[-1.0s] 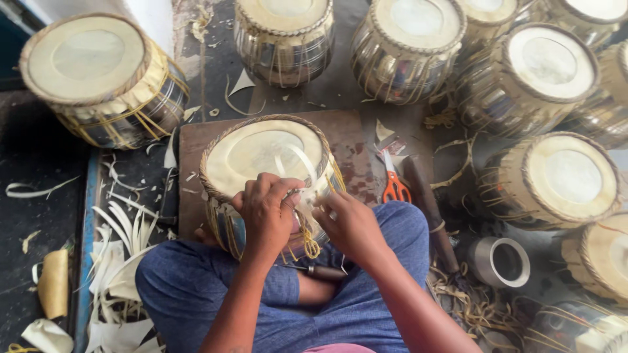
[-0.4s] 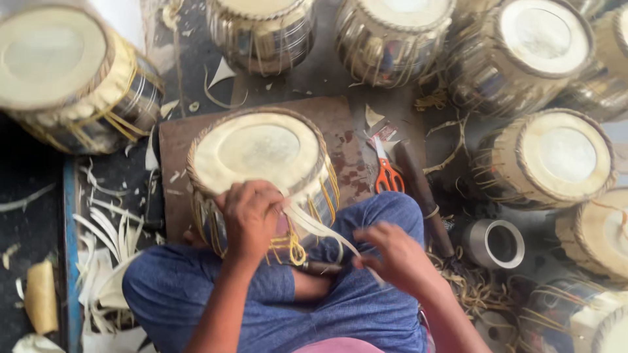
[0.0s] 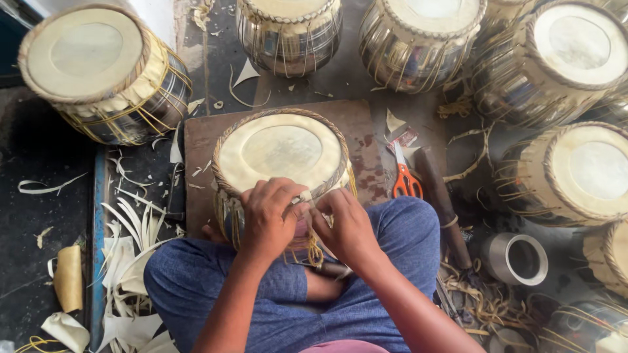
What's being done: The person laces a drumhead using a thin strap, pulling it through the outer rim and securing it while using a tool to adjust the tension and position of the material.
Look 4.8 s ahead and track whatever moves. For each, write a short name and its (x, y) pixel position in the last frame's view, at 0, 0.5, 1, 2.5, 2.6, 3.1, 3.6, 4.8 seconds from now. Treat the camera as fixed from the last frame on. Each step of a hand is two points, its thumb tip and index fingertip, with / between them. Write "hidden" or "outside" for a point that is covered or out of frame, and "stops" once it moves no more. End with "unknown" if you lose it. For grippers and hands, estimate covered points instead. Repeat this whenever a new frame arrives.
tabla drum with braided rim and yellow cords: (283, 176) (281, 167) (289, 176) (279, 173) (283, 179) (292, 176) (290, 172) (301, 171)
thin white lacing strap: (310, 200) (338, 214) (341, 232) (332, 272) (325, 269) (325, 257) (313, 230) (308, 214)
awl with dark wooden handle: (332, 270) (332, 270) (332, 270) (519, 262) (531, 265) (498, 212) (345, 169) (319, 158)
left hand: (307, 208)/(305, 190) (309, 203)/(310, 192) (310, 212)/(305, 189) (260, 218)/(261, 206) (264, 214)/(266, 200) (289, 223)/(286, 208) (293, 234)/(289, 215) (294, 226)/(293, 212)
right hand: (314, 213)/(324, 206) (372, 227)/(369, 225) (361, 263)/(368, 261) (511, 260)/(530, 256) (518, 262)/(536, 256) (554, 184)/(538, 183) (375, 140)/(369, 147) (363, 138)/(362, 153)

